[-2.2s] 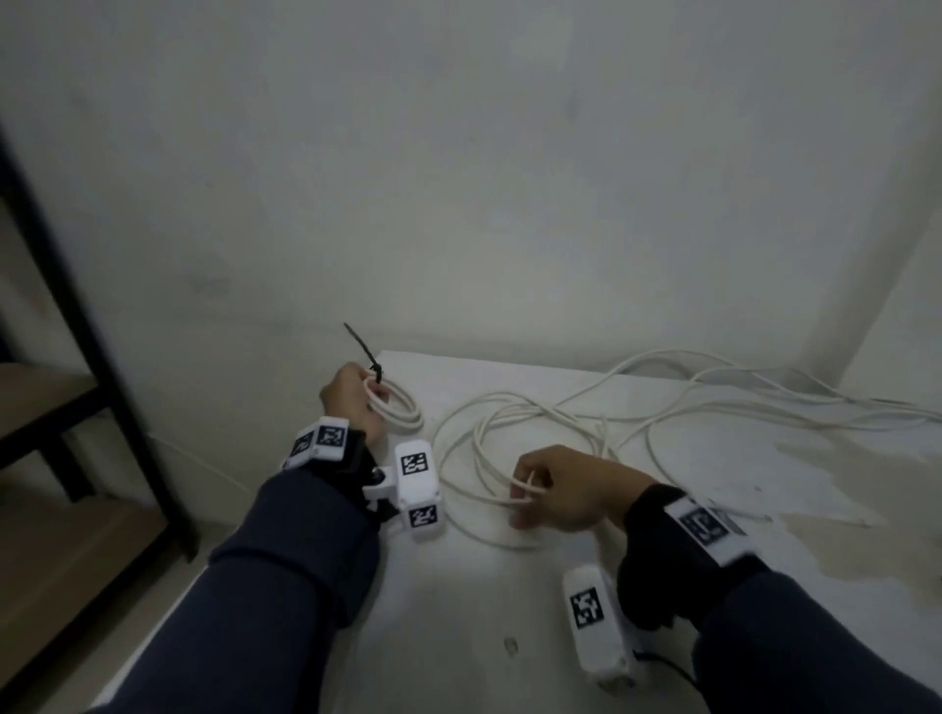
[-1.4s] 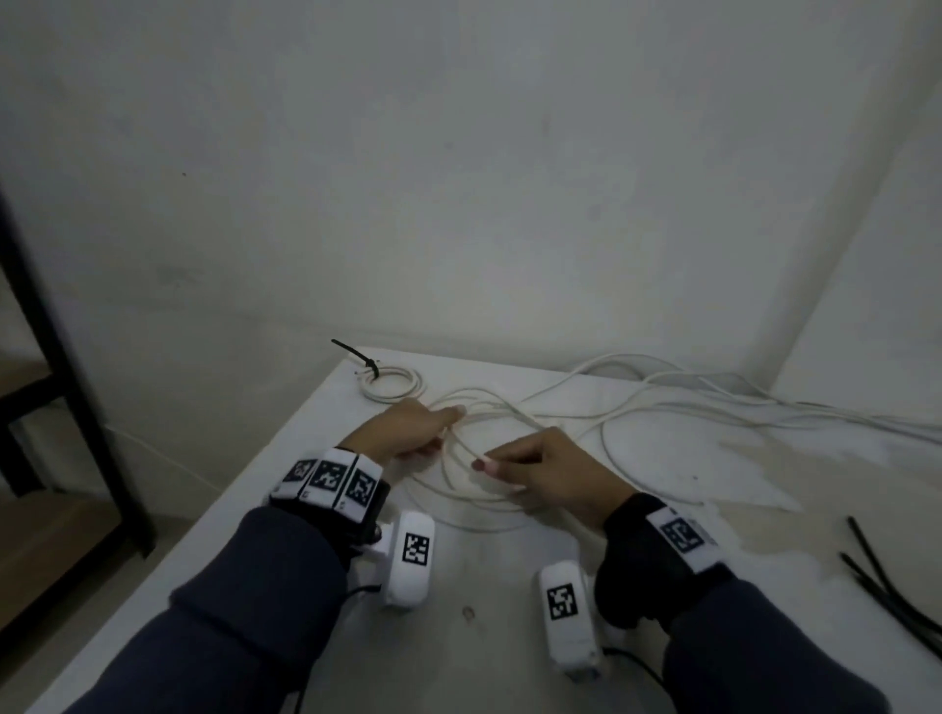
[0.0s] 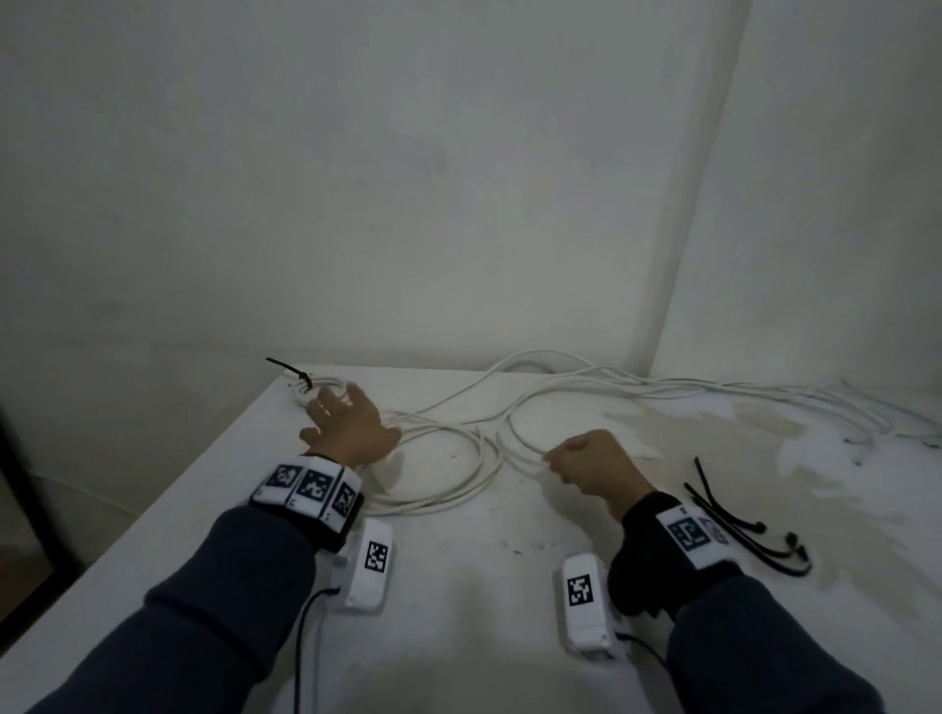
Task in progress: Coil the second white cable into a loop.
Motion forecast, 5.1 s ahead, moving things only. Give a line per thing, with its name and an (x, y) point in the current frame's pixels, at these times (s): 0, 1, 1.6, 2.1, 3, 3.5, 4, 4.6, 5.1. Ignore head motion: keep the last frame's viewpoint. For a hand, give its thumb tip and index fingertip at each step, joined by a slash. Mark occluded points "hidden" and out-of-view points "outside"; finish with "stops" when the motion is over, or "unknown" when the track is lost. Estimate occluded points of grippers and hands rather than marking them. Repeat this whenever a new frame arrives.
white cable: (515, 412) (504, 454) (499, 490) (467, 428) (506, 465) (491, 485) (509, 449) (522, 459) (508, 478)
left hand: (398, 429)/(350, 390) (442, 413)/(432, 396) (461, 444)/(453, 415) (487, 443)/(492, 443) (505, 470)/(517, 459) (498, 451)/(501, 458) (499, 452)/(503, 445) (489, 439)/(504, 447) (493, 438)/(512, 454)
right hand: (554, 459)/(548, 462) (599, 441)/(610, 415) (559, 446)/(550, 428) (516, 457)/(518, 444) (502, 487)/(510, 420) (502, 518)/(473, 451) (540, 450)/(541, 416) (551, 426)/(538, 442) (512, 436)/(521, 449)

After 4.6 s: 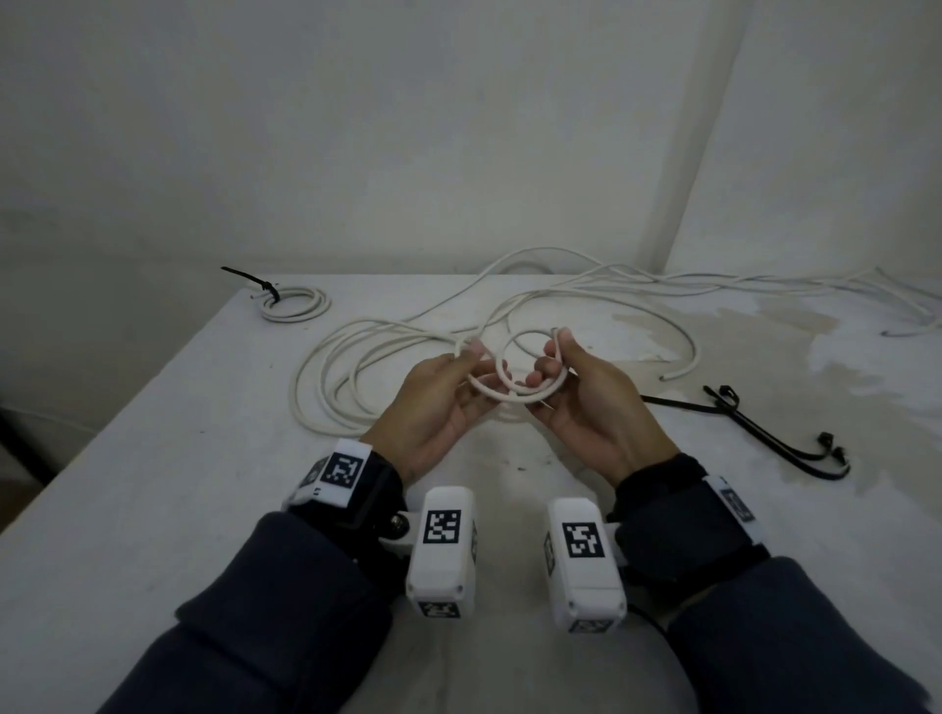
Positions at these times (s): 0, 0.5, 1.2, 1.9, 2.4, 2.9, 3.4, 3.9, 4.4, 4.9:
white cable: (523, 368) (508, 390) (508, 396) (544, 319) (523, 334) (554, 311) (556, 320) (518, 350) (494, 296) (490, 230)
left hand: (484, 346)/(502, 355) (489, 345)/(512, 363) (495, 351)/(493, 381) (544, 311)/(531, 326) (509, 297)/(522, 320) (544, 336)/(556, 374) (525, 320)/(513, 280) (485, 335)/(506, 308) (479, 252)/(479, 274) (507, 170)/(478, 224)
right hand: (558, 328)/(543, 346) (512, 342)/(523, 356) (514, 372)/(507, 359) (530, 334)/(552, 323) (535, 316)/(508, 322) (590, 292)/(572, 303) (589, 309)/(567, 318) (542, 322)/(525, 346) (500, 261)/(488, 288) (506, 187)/(481, 227)

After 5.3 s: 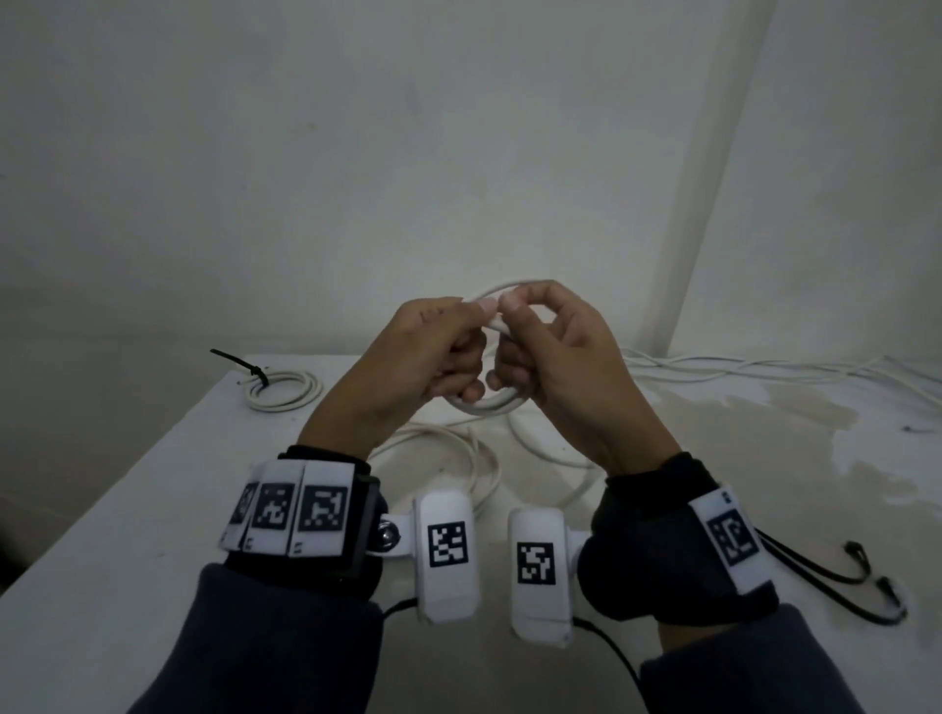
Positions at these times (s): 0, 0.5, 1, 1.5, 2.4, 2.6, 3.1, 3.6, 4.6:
white cable: (490, 361) (501, 360) (501, 349) (496, 362) (488, 346) (489, 351) (501, 311) (518, 315) (585, 283)
left hand: (492, 298)/(503, 328) (506, 285)/(503, 340) (488, 289)/(489, 322) (489, 300)/(491, 347) (470, 280)/(478, 328) (496, 267)/(486, 327) (520, 249)/(501, 316) (497, 229)/(490, 301) (555, 351)/(552, 433)
right hand: (504, 296)/(499, 314) (518, 286)/(543, 321) (500, 333)/(518, 307) (492, 327)/(488, 305) (509, 302)/(507, 292) (511, 297)/(503, 285) (520, 277)/(530, 275) (566, 238)/(509, 285) (657, 244)/(623, 274)

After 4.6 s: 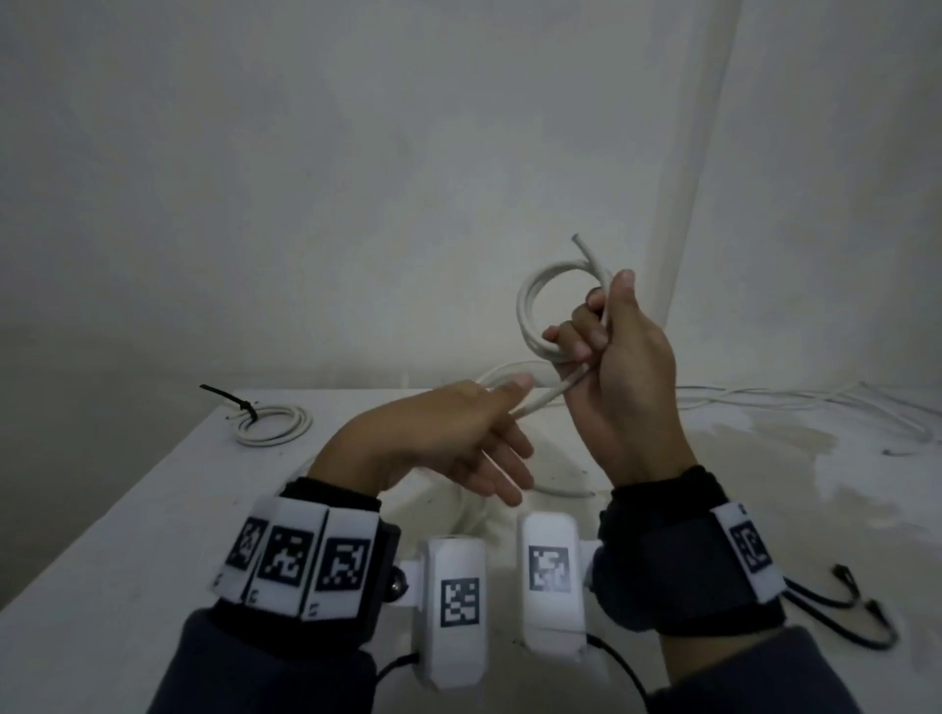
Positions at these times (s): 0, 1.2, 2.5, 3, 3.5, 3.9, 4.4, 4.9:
white cable: (561, 311) (496, 347) (487, 354) (431, 336) (439, 337) (458, 346) (503, 368) (477, 393)
left hand: (534, 374)/(536, 456) (450, 271)/(480, 286) (486, 272)/(481, 304) (413, 264)/(402, 289) (420, 253)/(419, 278) (448, 265)/(443, 288) (510, 305)/(500, 305) (466, 346)/(481, 338)
right hand: (625, 274)/(595, 302) (547, 281)/(520, 323) (509, 292)/(526, 309) (539, 299)/(531, 305) (488, 375)/(482, 349) (495, 377)/(485, 322) (511, 349)/(538, 339) (487, 361)/(481, 341)

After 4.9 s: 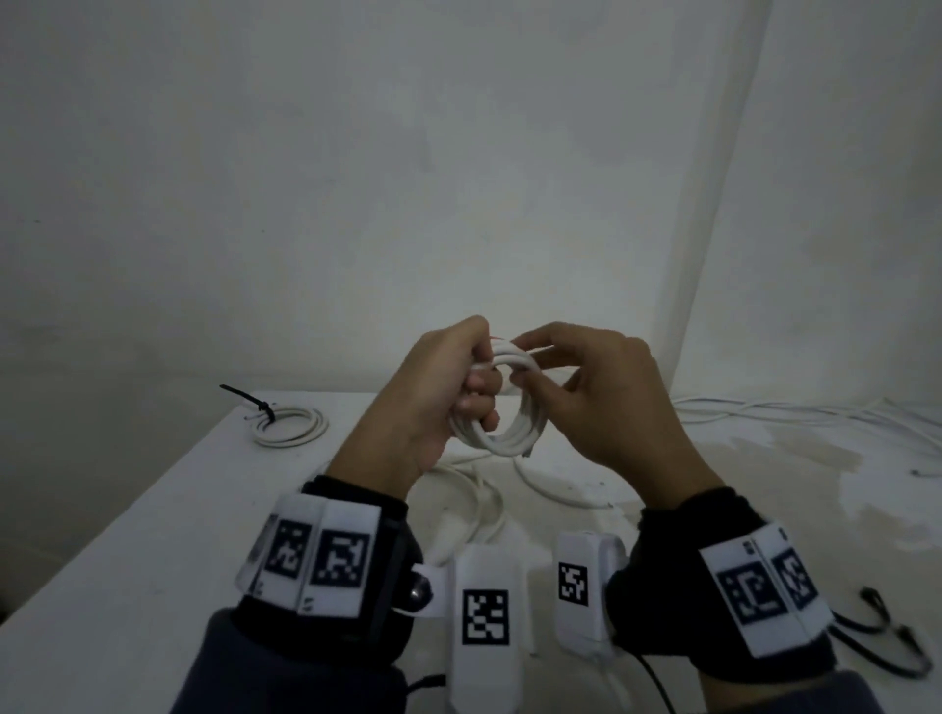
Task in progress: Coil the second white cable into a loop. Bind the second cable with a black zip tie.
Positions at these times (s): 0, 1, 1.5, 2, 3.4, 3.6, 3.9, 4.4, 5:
white cable: (500, 400) (542, 406) (520, 398) (518, 388) (511, 358) (536, 375) (518, 376) (517, 415) (512, 411)
black zip tie: (649, 526) (649, 526) (649, 526) (649, 526) (649, 526) (649, 526) (649, 526) (649, 526) (614, 467)
left hand: (491, 353)/(506, 345) (525, 347)/(534, 364) (496, 315)/(493, 342) (515, 300)/(486, 325) (480, 298)/(483, 309) (507, 315)/(529, 317) (499, 314)/(531, 321) (514, 353)/(534, 366) (505, 351)/(525, 360)
right hand: (511, 369)/(506, 348) (549, 367)/(536, 343) (517, 355)/(514, 324) (529, 347)/(497, 308) (566, 317)/(541, 310) (582, 345)/(559, 326) (572, 357)/(560, 349) (623, 500)/(636, 506) (617, 480)/(607, 473)

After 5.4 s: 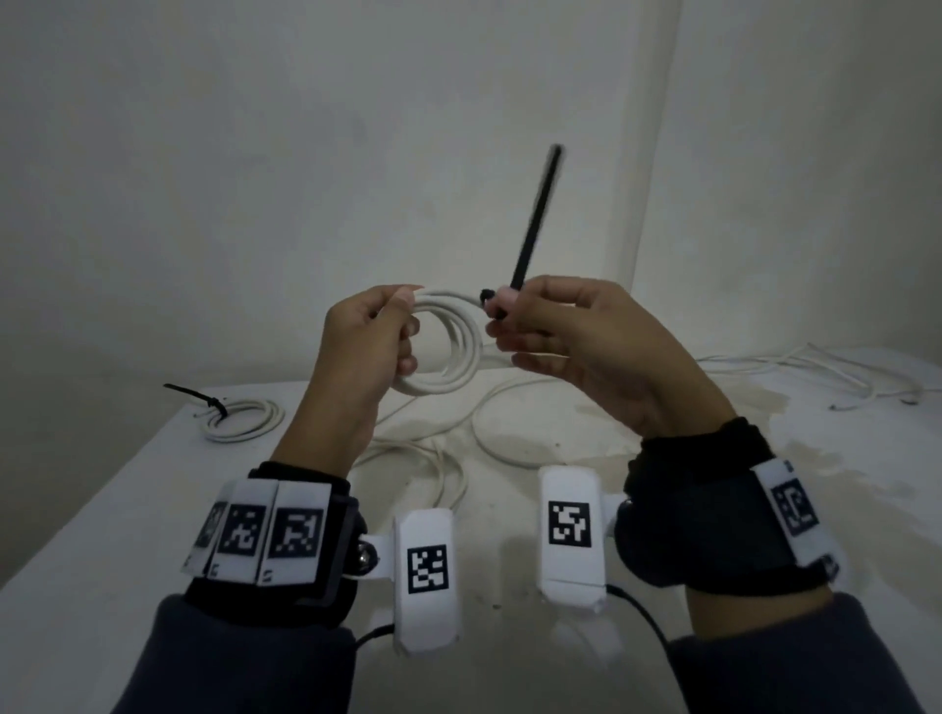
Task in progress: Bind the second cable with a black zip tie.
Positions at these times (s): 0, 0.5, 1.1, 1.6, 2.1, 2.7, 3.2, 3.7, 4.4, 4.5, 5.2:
white cable: (439, 342) (453, 355) (460, 361) (472, 351) (447, 381) (448, 392) (448, 371) (443, 360) stops
black zip tie: (531, 236) (494, 278) (469, 264) (474, 261) (459, 293) (463, 289) (464, 273) (453, 288) (444, 322) (442, 326) (451, 333)
left hand: (405, 292)/(432, 294) (436, 290)/(461, 297) (447, 288)/(467, 304) (444, 286)/(452, 296) (436, 313)/(437, 325) (440, 318)/(440, 345) (433, 294)/(443, 302) (420, 274)/(433, 284) (413, 273)/(425, 285) (413, 273)/(423, 287) (429, 270)/(441, 285)
right hand: (497, 298)/(491, 317) (486, 330)/(497, 294) (441, 317)/(455, 288) (449, 304)/(457, 286) (429, 337)/(438, 318) (435, 346)/(442, 325) (466, 274)/(450, 294) (460, 248)/(446, 209) (448, 269)/(433, 230) (444, 265)/(427, 245) (455, 290)/(435, 257)

